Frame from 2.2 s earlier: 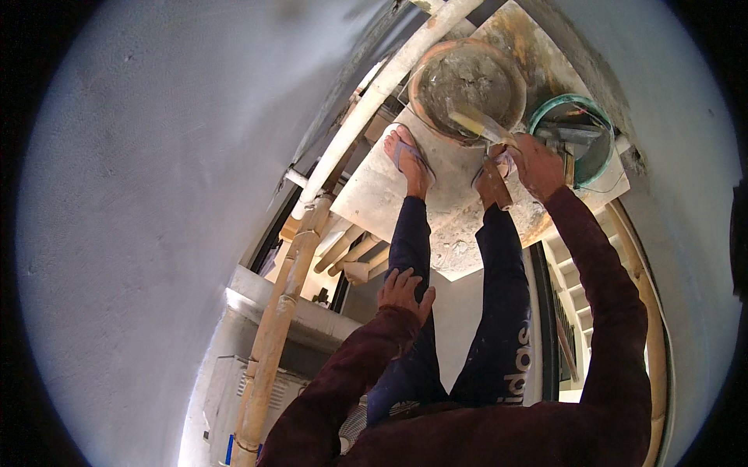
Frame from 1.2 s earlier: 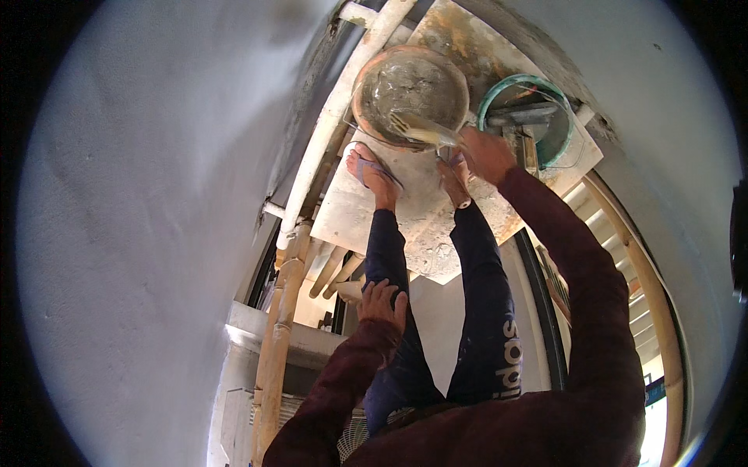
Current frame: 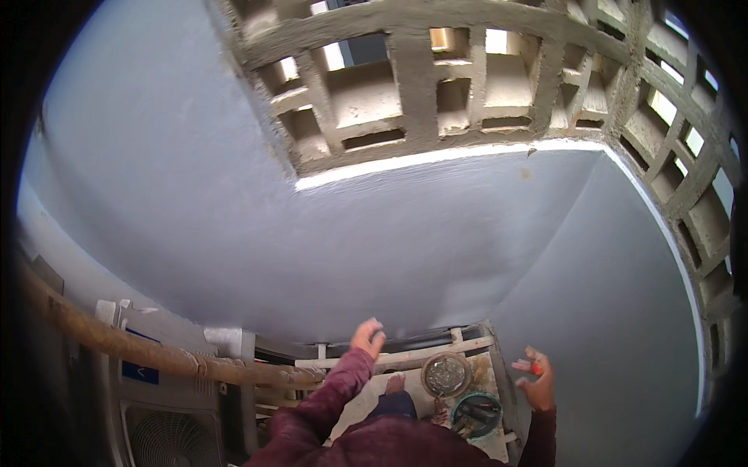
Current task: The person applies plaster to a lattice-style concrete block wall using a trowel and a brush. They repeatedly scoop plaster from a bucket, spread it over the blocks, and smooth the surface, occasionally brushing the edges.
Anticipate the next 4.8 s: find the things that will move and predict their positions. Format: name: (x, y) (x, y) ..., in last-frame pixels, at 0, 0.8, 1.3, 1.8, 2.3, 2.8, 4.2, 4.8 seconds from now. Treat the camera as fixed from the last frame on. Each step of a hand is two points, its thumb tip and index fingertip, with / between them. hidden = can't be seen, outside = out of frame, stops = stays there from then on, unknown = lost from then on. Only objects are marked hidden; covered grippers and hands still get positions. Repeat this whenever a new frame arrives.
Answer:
paintbrush with red-tipped wooden handle: (528, 367) (544, 287) (601, 121) (567, 94) (549, 63) (454, 56) (444, 151) (401, 193)
left hand: (381, 340)/(378, 330) (277, 227)/(243, 215) (281, 226)/(249, 211) (280, 226)/(246, 212) (282, 224)/(244, 212) (286, 225)/(250, 212) stops
right hand: (522, 370)/(528, 353) (544, 298)/(560, 277) (585, 143)/(604, 109) (552, 128)/(557, 94) (518, 91)/(532, 60) (427, 87)/(430, 53) (428, 184)/(425, 161) (413, 226)/(403, 204)

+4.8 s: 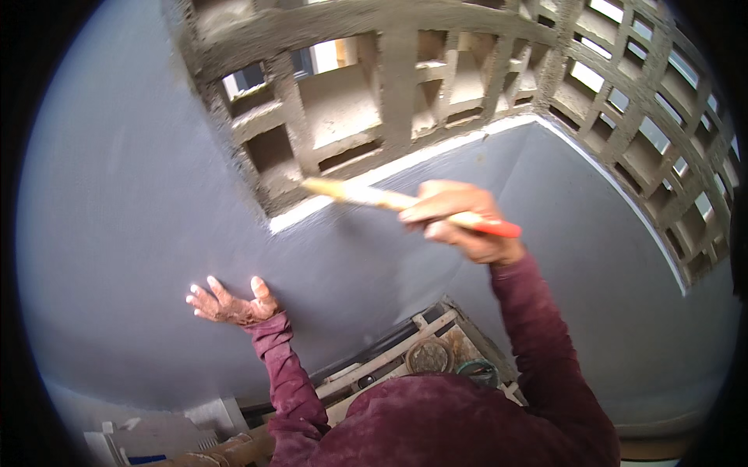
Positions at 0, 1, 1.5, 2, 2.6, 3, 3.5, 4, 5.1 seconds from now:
paintbrush with red-tipped wooden handle: (403, 204) (458, 153) (478, 149) (583, 133) (495, 134) (540, 128) (551, 94) (535, 96) (568, 10)
left hand: (254, 276)/(207, 276) (243, 284)/(199, 286) (243, 286)/(195, 288) (247, 288)/(198, 289) (254, 280)/(210, 280) (255, 280)/(213, 280) (257, 283)/(216, 281) (257, 282)/(219, 279) (261, 281)/(222, 276)
right hand: (426, 235)/(408, 215) (474, 174)/(466, 162) (491, 169)/(484, 160) (582, 145)/(578, 136) (479, 153)/(482, 145) (542, 120)/(537, 123) (554, 80)/(546, 82) (542, 73)/(536, 81) outside/(559, 2)

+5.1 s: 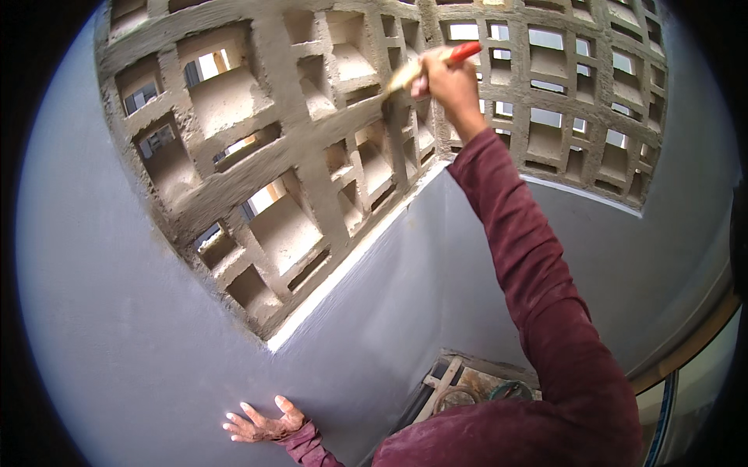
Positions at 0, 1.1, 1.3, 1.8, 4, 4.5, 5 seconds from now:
paintbrush with red-tipped wooden handle: (425, 67) (356, 170) (383, 195) (429, 194) (439, 136) (447, 146) (422, 147)
right hand: (424, 56)/(416, 64) (360, 202)/(353, 193) (390, 227)/(386, 219) (426, 223)/(426, 208) (450, 146)/(442, 138) (460, 153)/(452, 146) (436, 149)/(426, 142)

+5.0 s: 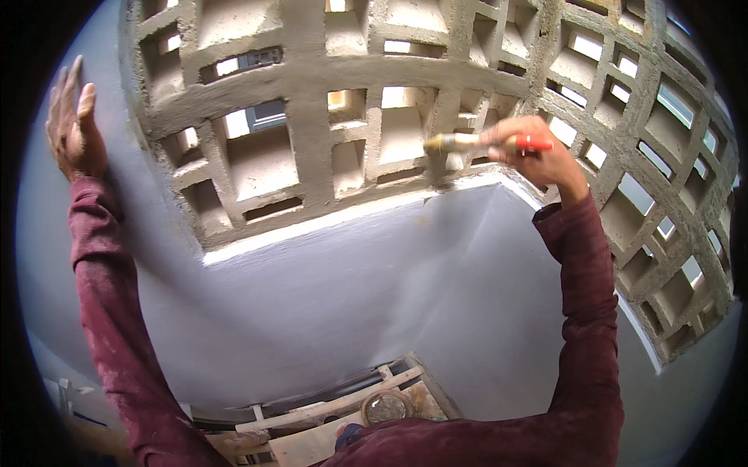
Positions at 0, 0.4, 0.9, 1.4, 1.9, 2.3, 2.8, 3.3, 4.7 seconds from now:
paintbrush with red-tipped wooden handle: (482, 142) (521, 124) (218, 204) (235, 127) (245, 114) (291, 124) (420, 116) (316, 237) (452, 456)
right hand: (497, 152)/(489, 139) (509, 155)/(518, 124) (229, 250)/(206, 239) (258, 155)/(257, 131) (272, 124)/(274, 112) (322, 134)/(313, 124) (445, 125)/(426, 114) (311, 276)/(309, 259) (453, 460)/(453, 457)

